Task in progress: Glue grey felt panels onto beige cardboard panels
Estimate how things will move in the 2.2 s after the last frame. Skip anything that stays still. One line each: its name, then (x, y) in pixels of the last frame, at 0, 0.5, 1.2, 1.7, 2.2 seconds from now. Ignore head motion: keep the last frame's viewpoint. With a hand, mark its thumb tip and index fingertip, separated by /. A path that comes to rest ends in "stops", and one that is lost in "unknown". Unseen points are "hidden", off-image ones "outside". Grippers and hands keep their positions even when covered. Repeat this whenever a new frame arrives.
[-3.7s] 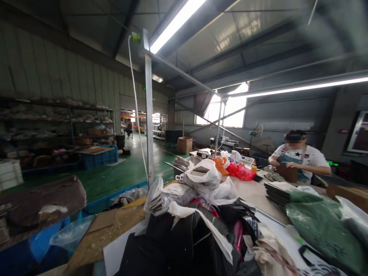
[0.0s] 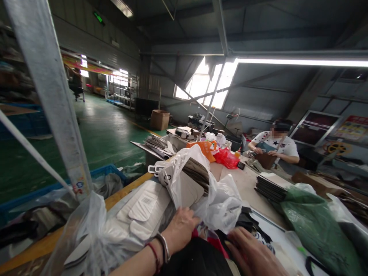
bunch of beige rounded panels: (189, 190) (176, 198) (175, 189) (184, 200) (184, 194)
left hand: (193, 224)/(197, 227) (179, 244)/(190, 240) (169, 203)/(170, 209) (176, 205)/(171, 209) unknown

